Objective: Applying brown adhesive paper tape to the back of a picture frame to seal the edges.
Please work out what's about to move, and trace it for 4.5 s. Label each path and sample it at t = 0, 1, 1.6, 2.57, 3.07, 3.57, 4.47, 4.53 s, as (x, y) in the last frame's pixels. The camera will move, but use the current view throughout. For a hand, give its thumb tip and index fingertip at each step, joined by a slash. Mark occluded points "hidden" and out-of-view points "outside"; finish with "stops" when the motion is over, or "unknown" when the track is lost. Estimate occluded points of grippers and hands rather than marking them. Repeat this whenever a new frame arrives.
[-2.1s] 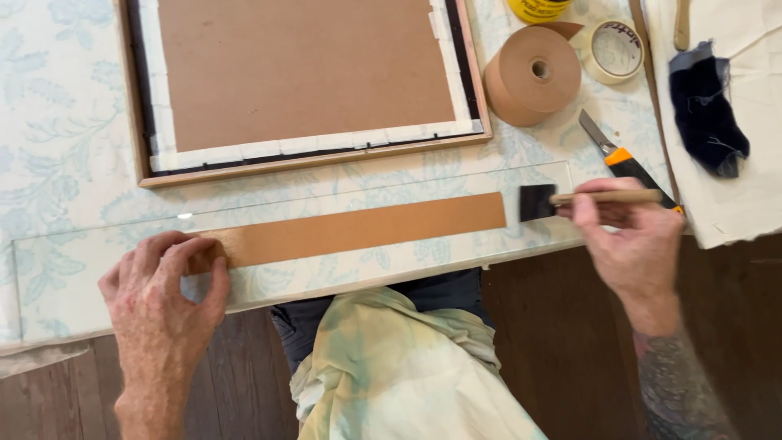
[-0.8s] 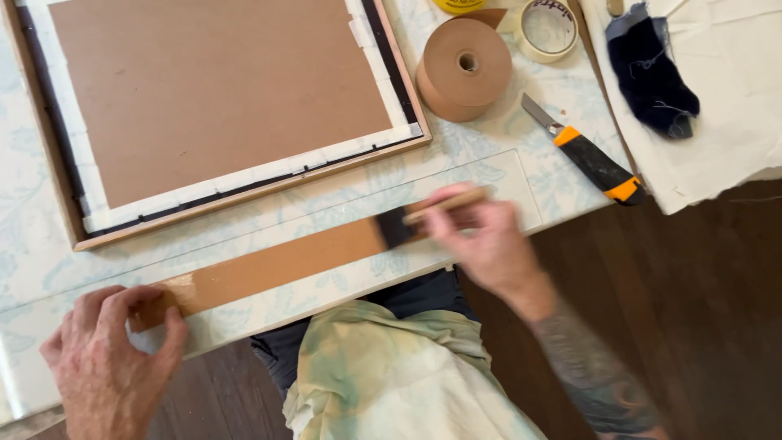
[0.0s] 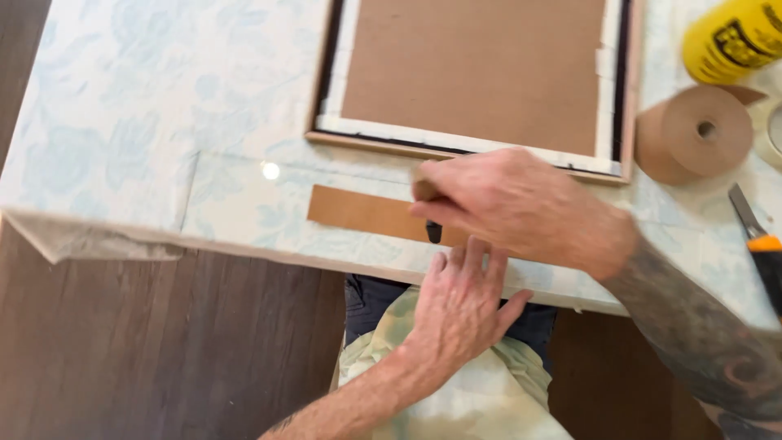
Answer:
strip of brown paper tape: (455, 227) (449, 227) (442, 225) (474, 234) (466, 232) (465, 229) (458, 231) (458, 231)
black brush with wooden handle: (430, 208) (382, 197) (359, 197) hidden hidden outside hidden hidden
left hand: (528, 295)/(494, 251) (513, 288)/(479, 249) (506, 283)/(477, 252) (481, 256)/(489, 233) (496, 256)/(484, 234) (499, 255)/(492, 227) (510, 254)/(490, 223) (510, 250)/(490, 220)
right hand: (424, 215)/(435, 199) (338, 205)/(355, 185) (315, 201)/(344, 183) unknown

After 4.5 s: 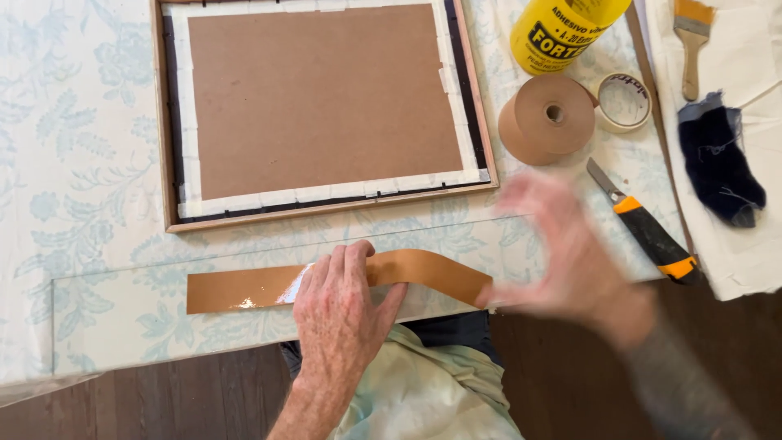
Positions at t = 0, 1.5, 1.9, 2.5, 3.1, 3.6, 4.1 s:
strip of brown paper tape: (342, 274) (321, 272) (381, 210) (328, 196) stops
left hand: (399, 275)/(368, 254) (255, 310)/(201, 275) (183, 304)/(155, 264) (180, 201)/(176, 161) (182, 207)/(178, 164) stops
right hand: (478, 301)/(494, 206) (433, 273)/(418, 228) unknown

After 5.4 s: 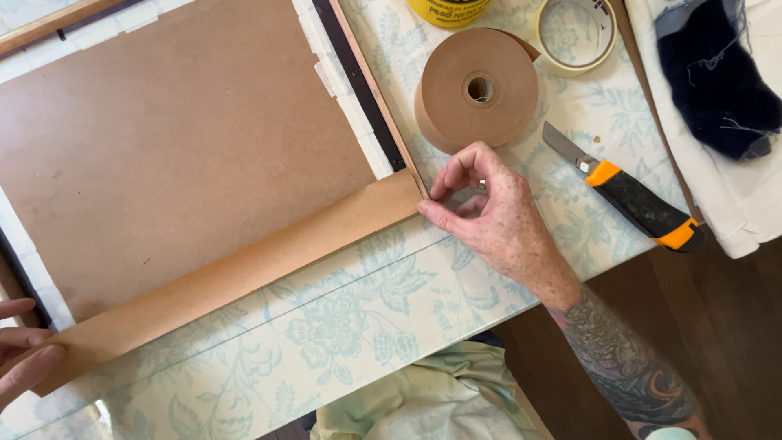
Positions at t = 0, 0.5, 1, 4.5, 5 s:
strip of brown paper tape: (238, 275) (238, 276) (237, 276) (242, 286) (197, 312)
left hand: (53, 349)/(51, 348) (51, 350)/(38, 319) (47, 349)/(51, 355) (61, 357)/(39, 310) (82, 353)/(46, 306)
right hand: (423, 204)/(451, 189) (421, 207)/(447, 198) (424, 219)/(427, 223) (426, 236)/(431, 245) unknown

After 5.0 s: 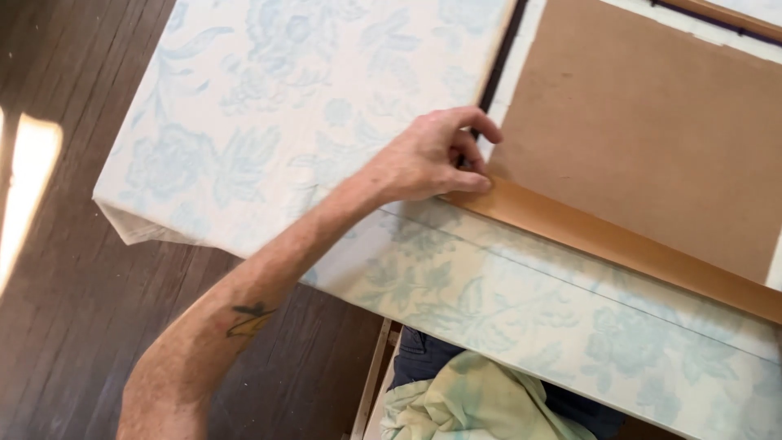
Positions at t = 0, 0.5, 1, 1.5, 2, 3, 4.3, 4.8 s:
left hand: (485, 194)/(501, 146) (475, 191)/(491, 149) (464, 199)/(491, 145) (456, 200)/(495, 137) (438, 191)/(453, 198) (483, 240)/(487, 206) (493, 282)/(503, 211) (477, 263)/(479, 203)

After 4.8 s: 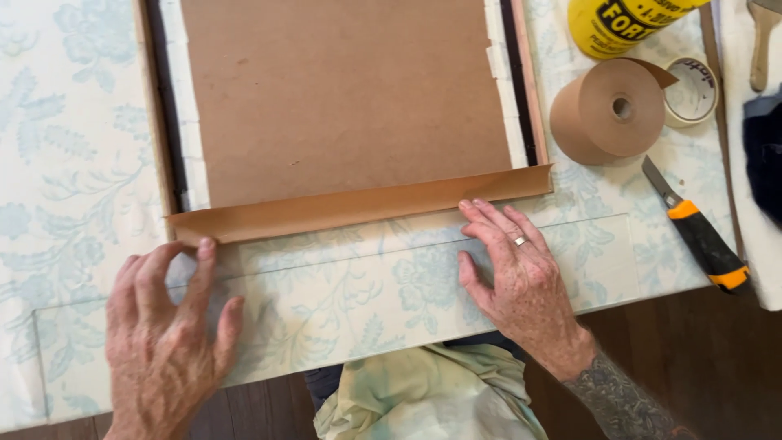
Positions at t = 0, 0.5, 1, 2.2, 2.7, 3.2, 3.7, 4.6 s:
strip of brown paper tape: (364, 205) (360, 207) (363, 205) (369, 205) (369, 204) (365, 205) (369, 203) (389, 200)
left hand: (238, 300)/(204, 241) (232, 284)/(200, 243) (473, 217)/(476, 215) (492, 207)/(475, 222) (485, 222)/(485, 203) (468, 231)/(462, 208) (516, 249)/(505, 194) (222, 280)/(187, 249)
right hand: (465, 250)/(464, 229) (474, 251)/(482, 220) (509, 203)/(513, 209) (520, 204)/(521, 219) (505, 226)/(497, 217) (553, 224)/(563, 210) (558, 219)/(554, 200) (556, 224)/(554, 204)

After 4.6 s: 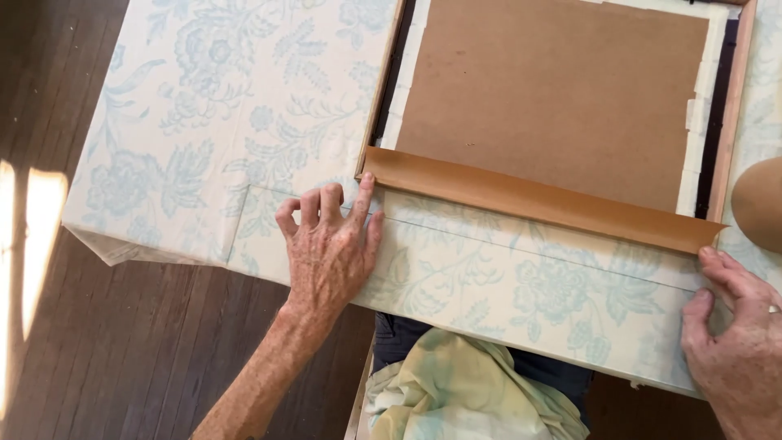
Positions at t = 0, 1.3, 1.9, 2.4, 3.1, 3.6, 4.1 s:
strip of brown paper tape: (538, 202) (597, 212) (546, 191) (551, 188) (498, 184) (472, 180) (518, 181)
left hand: (376, 212)/(367, 176) outside/(663, 411) (359, 187)/(358, 176) (368, 182)/(366, 184) (375, 184)/(364, 179) (356, 181)/(358, 175) (377, 191)/(377, 169)
right hand: (707, 287)/(716, 264) outside/(781, 229) (702, 257)/(709, 247) (687, 245)/(692, 240) (462, 210)/(460, 194) (385, 193)/(386, 181) (395, 193)/(400, 182)

